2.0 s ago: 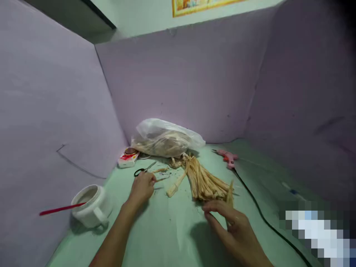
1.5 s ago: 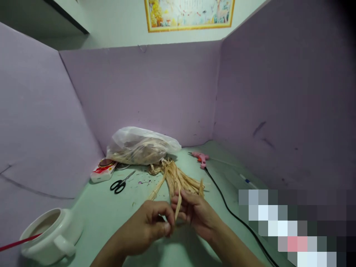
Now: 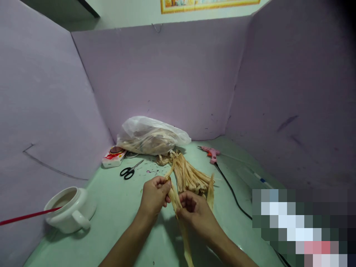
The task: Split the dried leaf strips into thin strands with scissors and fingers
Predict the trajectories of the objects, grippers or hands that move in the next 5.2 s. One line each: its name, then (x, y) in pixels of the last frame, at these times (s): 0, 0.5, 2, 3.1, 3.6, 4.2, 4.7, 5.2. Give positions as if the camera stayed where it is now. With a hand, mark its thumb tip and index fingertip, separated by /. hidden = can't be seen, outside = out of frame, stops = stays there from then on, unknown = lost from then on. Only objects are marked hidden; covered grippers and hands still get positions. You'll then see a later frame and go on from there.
black-handled scissors: (130, 171) (132, 170) (132, 170) (163, 189) (182, 204) (180, 200) (137, 179) (132, 185)
long dried leaf strip: (182, 225) (183, 224) (198, 228) (209, 232) (214, 234) (216, 233) (206, 225) (201, 230)
left hand: (173, 183)/(169, 187) (129, 168)/(130, 172) (124, 170)/(124, 170) (170, 182)/(171, 179) (177, 211)/(186, 194) (172, 212)/(187, 210) (134, 184)/(134, 183) (185, 199)/(192, 202)
right hand: (177, 211)/(177, 207) (175, 212)/(180, 208) (183, 192)/(187, 202) (193, 184)/(196, 191) (190, 190)/(191, 197) (192, 190)/(195, 200) (189, 191)/(191, 193) (179, 195)/(183, 198)

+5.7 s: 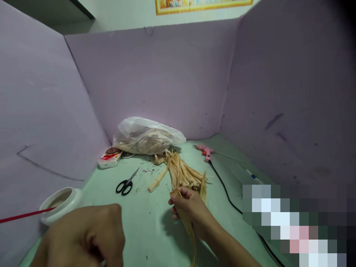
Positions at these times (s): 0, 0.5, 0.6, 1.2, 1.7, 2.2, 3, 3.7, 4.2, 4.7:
long dried leaf strip: (189, 226) (178, 222) (178, 222) (178, 222) (179, 223) (178, 222) (179, 220) (181, 203) (217, 230) (192, 224)
bunch of thin leaf strands: hidden hidden hidden hidden hidden hidden hidden hidden (127, 177) (151, 205)
right hand: (171, 194)/(175, 197) (171, 193)/(176, 196) (171, 192)/(176, 196) (174, 194)/(178, 195) (173, 193)/(178, 196) (170, 194)/(173, 197) (170, 193)/(174, 197) (186, 178)/(188, 180) (184, 217)/(183, 220) (176, 189)/(181, 192)

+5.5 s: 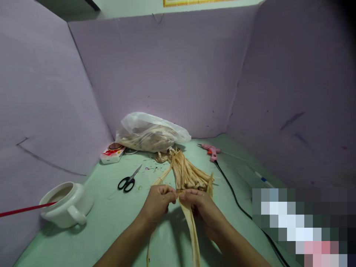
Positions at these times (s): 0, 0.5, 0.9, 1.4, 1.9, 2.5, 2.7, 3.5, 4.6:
long dried leaf strip: (192, 228) (185, 228) (184, 229) (179, 230) (166, 207) (199, 206) (255, 225) (200, 228) (178, 220)
bunch of thin leaf strands: (149, 248) (142, 255) (139, 262) (140, 260) (142, 248) (128, 212) (125, 203) (157, 224) (162, 232)
left hand: (176, 195)/(175, 199) (177, 199)/(176, 202) (174, 199)/(175, 202) (177, 193)/(175, 198) (160, 181)/(157, 186) unknown
right hand: (180, 197)/(181, 201) (177, 196)/(180, 199) (176, 198)/(180, 201) (178, 196)/(179, 198) (192, 180)/(195, 181) (205, 183)/(207, 184) (217, 187)/(215, 187) (182, 190)/(186, 193) (176, 200)/(182, 204)

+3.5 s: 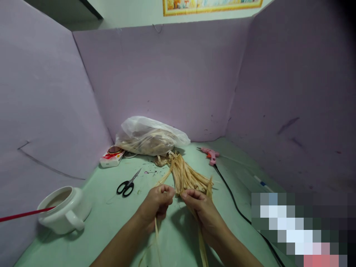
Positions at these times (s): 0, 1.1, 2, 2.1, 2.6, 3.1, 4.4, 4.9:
long dried leaf strip: (200, 234) (177, 225) (181, 229) (180, 232) (179, 233) (180, 234) (183, 234) (179, 235)
bunch of thin leaf strands: (156, 230) (161, 238) (161, 240) (160, 241) (160, 244) (161, 245) (158, 247) (157, 248)
left hand: (176, 190)/(172, 194) (177, 204)/(175, 208) (176, 203)/(174, 208) (176, 203)/(174, 207) (177, 204)/(174, 211) (175, 207)/(174, 214) (175, 198)/(175, 205) (173, 197)/(172, 204)
right hand: (181, 194)/(185, 197) (175, 204)/(181, 208) (177, 201)/(181, 207) (178, 201)/(181, 207) (177, 204)/(182, 206) (179, 208)/(180, 208) (177, 201)/(179, 204) (177, 200)/(179, 203)

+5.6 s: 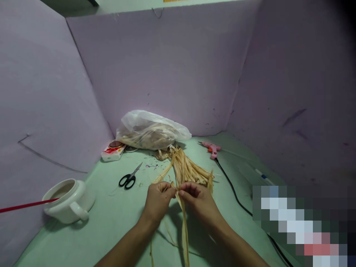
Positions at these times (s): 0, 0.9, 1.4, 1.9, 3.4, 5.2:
long dried leaf strip: (184, 226) (182, 217) (188, 210) (185, 208) (173, 222) hidden
bunch of thin leaf strands: (159, 237) (172, 228) (152, 212) (130, 189) (161, 222) (106, 197)
tapered dried leaf strip: (210, 183) (210, 183) (210, 183) (210, 183) (210, 183) (174, 182)
left hand: (175, 188)/(172, 197) (177, 187)/(174, 197) (160, 174)/(158, 181) (120, 158)/(117, 159) (172, 181)/(168, 187) (158, 176)/(156, 173)
right hand: (178, 192)/(179, 191) (183, 186)/(186, 186) (192, 176)/(196, 180) (184, 181)/(189, 186) (168, 207)/(173, 207) (190, 186)/(192, 196)

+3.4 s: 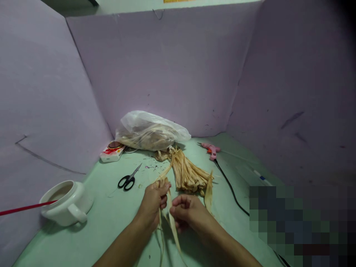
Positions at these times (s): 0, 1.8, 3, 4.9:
bunch of thin leaf strands: (161, 225) (105, 200) (105, 200) (135, 194)
tapered dried leaf strip: (209, 194) (175, 184) (118, 211) (200, 233)
left hand: (171, 183)/(167, 189) (158, 178)/(157, 175) (117, 166)/(115, 165) (138, 178)/(137, 173)
right hand: (168, 210)/(173, 209) (190, 188)/(192, 198) outside (179, 195)/(181, 198)

